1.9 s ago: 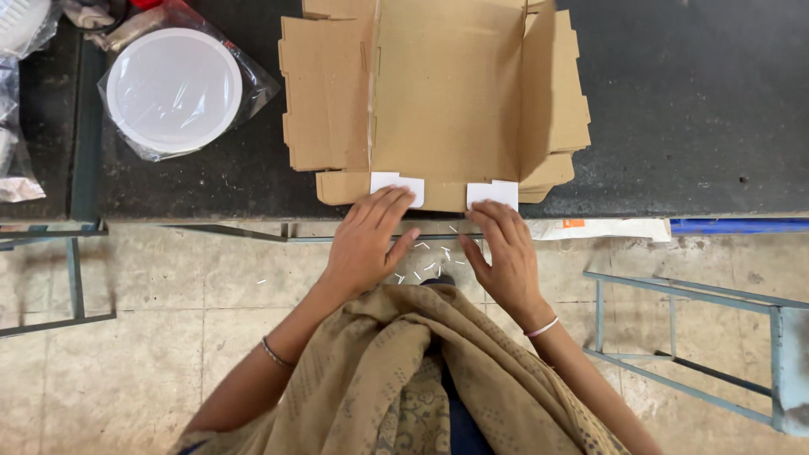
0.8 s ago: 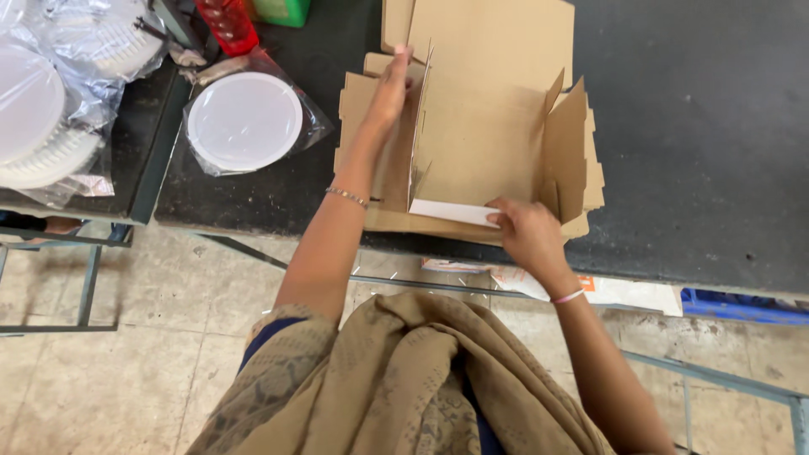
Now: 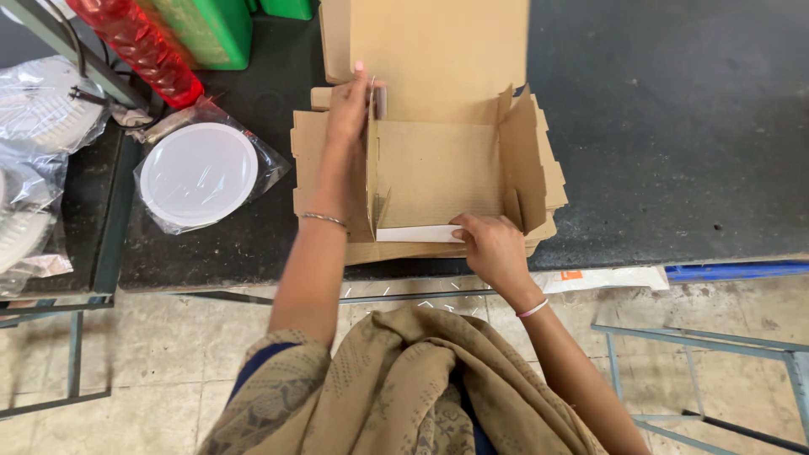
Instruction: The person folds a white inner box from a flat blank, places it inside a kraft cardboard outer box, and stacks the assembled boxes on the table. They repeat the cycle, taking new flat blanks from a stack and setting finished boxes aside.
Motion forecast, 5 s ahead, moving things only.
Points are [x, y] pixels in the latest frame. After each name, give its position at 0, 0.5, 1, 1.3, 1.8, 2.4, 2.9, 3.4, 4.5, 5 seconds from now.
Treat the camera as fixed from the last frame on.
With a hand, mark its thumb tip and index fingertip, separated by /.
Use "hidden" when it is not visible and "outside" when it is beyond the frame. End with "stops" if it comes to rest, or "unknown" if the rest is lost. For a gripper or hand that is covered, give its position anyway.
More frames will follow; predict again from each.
white and kraft folding box: [442, 152] [446, 152] [455, 156] [452, 160] [464, 140] [469, 134] [419, 126] [454, 147] [440, 136] [443, 139]
left hand: [361, 54]/[387, 84] [367, 110]/[369, 102] [392, 136]/[369, 120] [382, 148]/[359, 116] [413, 198]/[384, 179] [457, 215]/[438, 196] [419, 171]/[418, 143] [437, 223]/[419, 220] [425, 202]/[423, 170] [461, 215]/[438, 213]
right hand: [465, 232]/[456, 224] [471, 228]/[457, 218] [438, 245]/[434, 235] [432, 255]/[446, 237] [468, 222]/[464, 208] [459, 211]/[473, 209] [539, 153]/[515, 125] [517, 215]/[507, 186] [490, 180]/[459, 152] [469, 213]/[471, 189]

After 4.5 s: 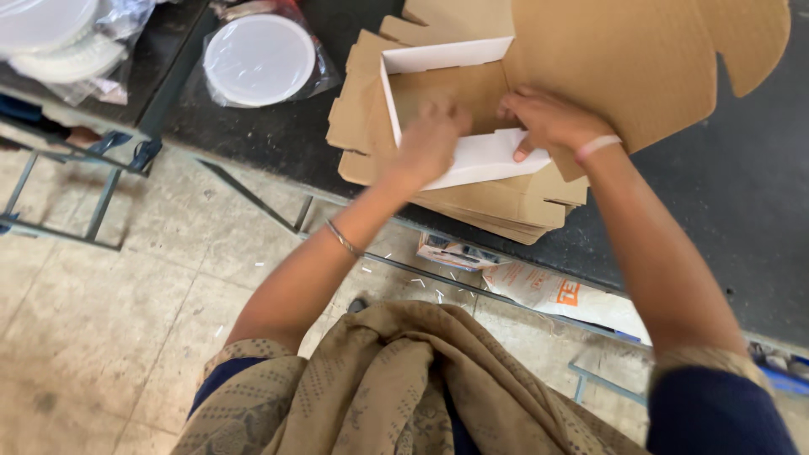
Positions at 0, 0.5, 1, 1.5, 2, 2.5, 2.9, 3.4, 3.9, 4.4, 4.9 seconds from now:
white and kraft folding box: [487, 101] [488, 104] [480, 83] [486, 88] [476, 94] [482, 78] [492, 82] [487, 94] [474, 107] [474, 109] [496, 49]
round white light in plastic bag: [259, 59] [259, 59] [259, 59] [274, 63] outside [482, 101] [471, 115] [471, 115] [471, 115] hidden hidden
left hand: [449, 156]/[458, 125] [477, 180]/[457, 171] [516, 187]/[514, 160] [257, 75]/[208, 78] [257, 3]/outside [456, 131]/[485, 126] [456, 103]/[469, 91] outside [413, 54]/[442, 47] [391, 151]/[420, 89] outside
right hand: [518, 158]/[498, 122] [486, 182]/[496, 160] [531, 146]/[530, 123] [475, 118]/[480, 115] [442, 172]/[450, 159] [463, 186]/[465, 178] [603, 114]/[611, 109] [633, 23]/[652, 11] [556, 143]/[557, 115] [484, 205]/[520, 147] [599, 71]/[632, 45]

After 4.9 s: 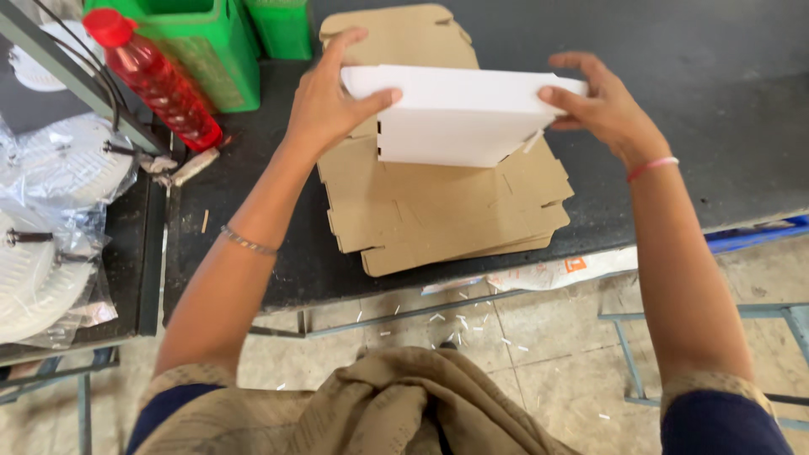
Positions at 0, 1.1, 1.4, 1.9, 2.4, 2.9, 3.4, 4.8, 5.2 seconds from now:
white and kraft folding box: [455, 114] [463, 96] [463, 94] [459, 90] [459, 93] [468, 100] [702, 161] outside hidden
white and kraft folding box: [436, 183] [436, 183] [436, 183] [436, 183] [436, 183] [436, 183] [436, 183] [436, 183] [464, 154]
stack of flat cardboard blanks: [442, 209] [442, 209] [442, 209] [442, 209] [442, 209] [442, 209] [442, 209] [442, 209] [466, 170]
left hand: [395, 98]/[367, 40] outside/[390, 14] outside/[387, 18] [397, 15]/[386, 16] [406, 81]/[384, 54] [418, 110]/[407, 49] [615, 264]/[657, 246] [478, 230]/[469, 204] [386, 236]/[352, 221]
right hand: [544, 96]/[554, 65] [568, 50]/[574, 33] [569, 54]/[574, 39] [570, 66]/[574, 41] [546, 102]/[570, 90] [487, 234]/[477, 224] [690, 221]/[679, 215] [782, 182]/outside [627, 161]/[636, 139]

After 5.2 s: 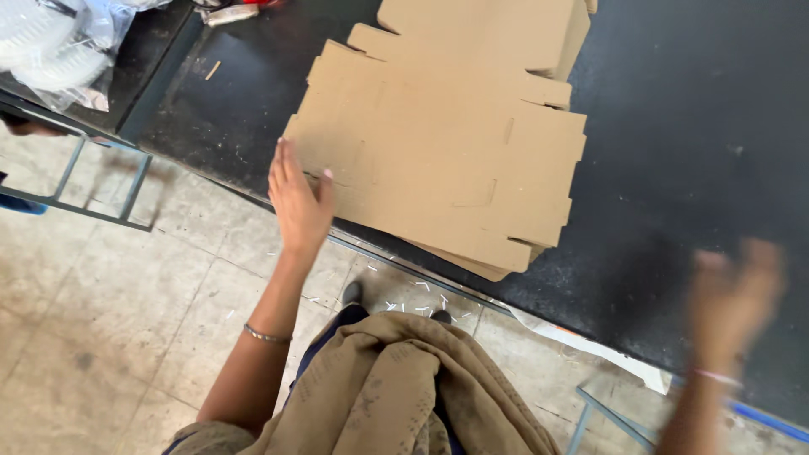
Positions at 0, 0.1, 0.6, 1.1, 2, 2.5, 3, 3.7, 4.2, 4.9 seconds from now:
white and kraft folding box: [442, 133] [440, 131] [385, 127] [397, 121] [413, 119] [403, 128] [427, 133] [422, 123] [411, 128] [363, 150]
stack of flat cardboard blanks: [442, 152] [439, 150] [362, 145] [366, 141] [227, 119] stops
left hand: [327, 173]/[295, 139] [311, 165]/[281, 134] [318, 164]/[297, 132] [328, 160]/[302, 128] [328, 153]/[319, 128] [401, 223]/[395, 180] [391, 49]/[390, 57] [420, 80]/[421, 75] [370, 2]/[396, 47] [346, 251]/[350, 217]
right hand: [661, 254]/[694, 235] [586, 240]/[606, 217] [370, 200]/[392, 181] [445, 245]/[466, 228] [530, 221]/[547, 192] [409, 213]/[444, 186] [518, 110]/[523, 110] [465, 111]/[478, 100] [557, 62]/[511, 90] [386, 278]/[406, 250]

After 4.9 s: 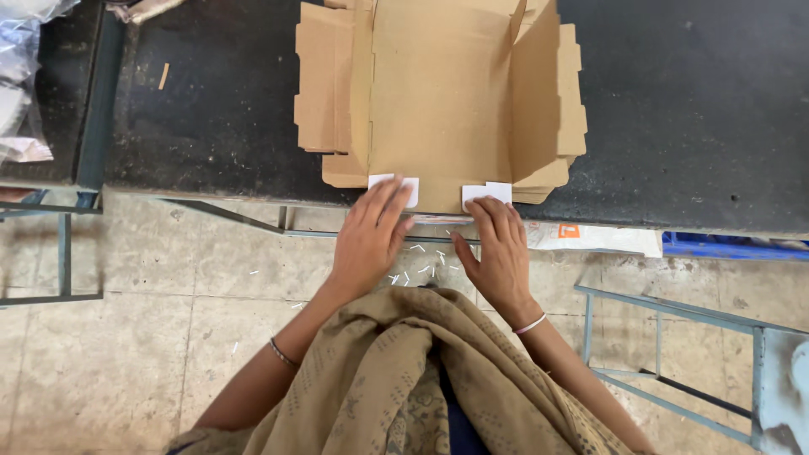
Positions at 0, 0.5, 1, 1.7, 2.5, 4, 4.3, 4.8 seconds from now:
white and kraft folding box: [442, 101] [444, 92] [451, 78] [455, 76] [468, 90] [489, 69] [469, 60] [459, 92]
left hand: [410, 223]/[405, 187] [366, 181]/[368, 154] outside outside/[373, 0] [402, 53]/[376, 18] [444, 148]/[427, 122] [408, 107]/[404, 93] [507, 202]/[492, 175]
right hand: [456, 236]/[471, 201] [464, 189]/[451, 176] [474, 168]/[470, 162] [473, 171]/[466, 163] [433, 187]/[446, 184] [475, 165]/[484, 157] [444, 171]/[450, 145] [586, 126]/[562, 110]

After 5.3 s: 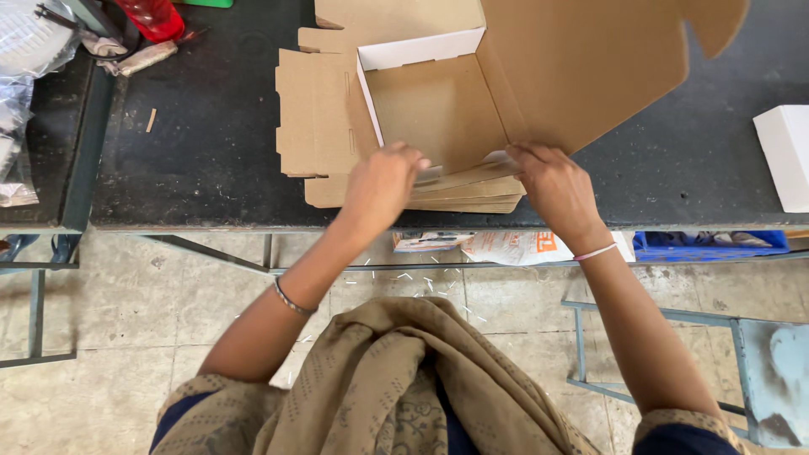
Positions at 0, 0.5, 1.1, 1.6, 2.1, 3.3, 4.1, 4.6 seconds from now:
white and kraft folding box: [468, 101] [468, 93] [467, 93] [469, 93] [408, 71] [407, 80] stops
round white light in plastic bag: outside outside outside outside outside [67, 108] [187, 92] [428, 84]
round white light in plastic bag: hidden hidden hidden hidden hidden [115, 135] [207, 122] [178, 102]
left hand: [425, 165]/[420, 168] [447, 183]/[424, 181] [441, 161]/[444, 140] [469, 163]/[442, 160] [469, 149]/[463, 111] [63, 122]/outside [143, 133]/[143, 115] [153, 86]/[151, 71]
right hand: [519, 173]/[509, 152] [516, 161]/[505, 152] [494, 153]/[476, 130] [465, 168]/[471, 148] [484, 109]/[469, 93] [152, 104]/[178, 94] [230, 87]/[260, 61] [467, 74]/[499, 58]

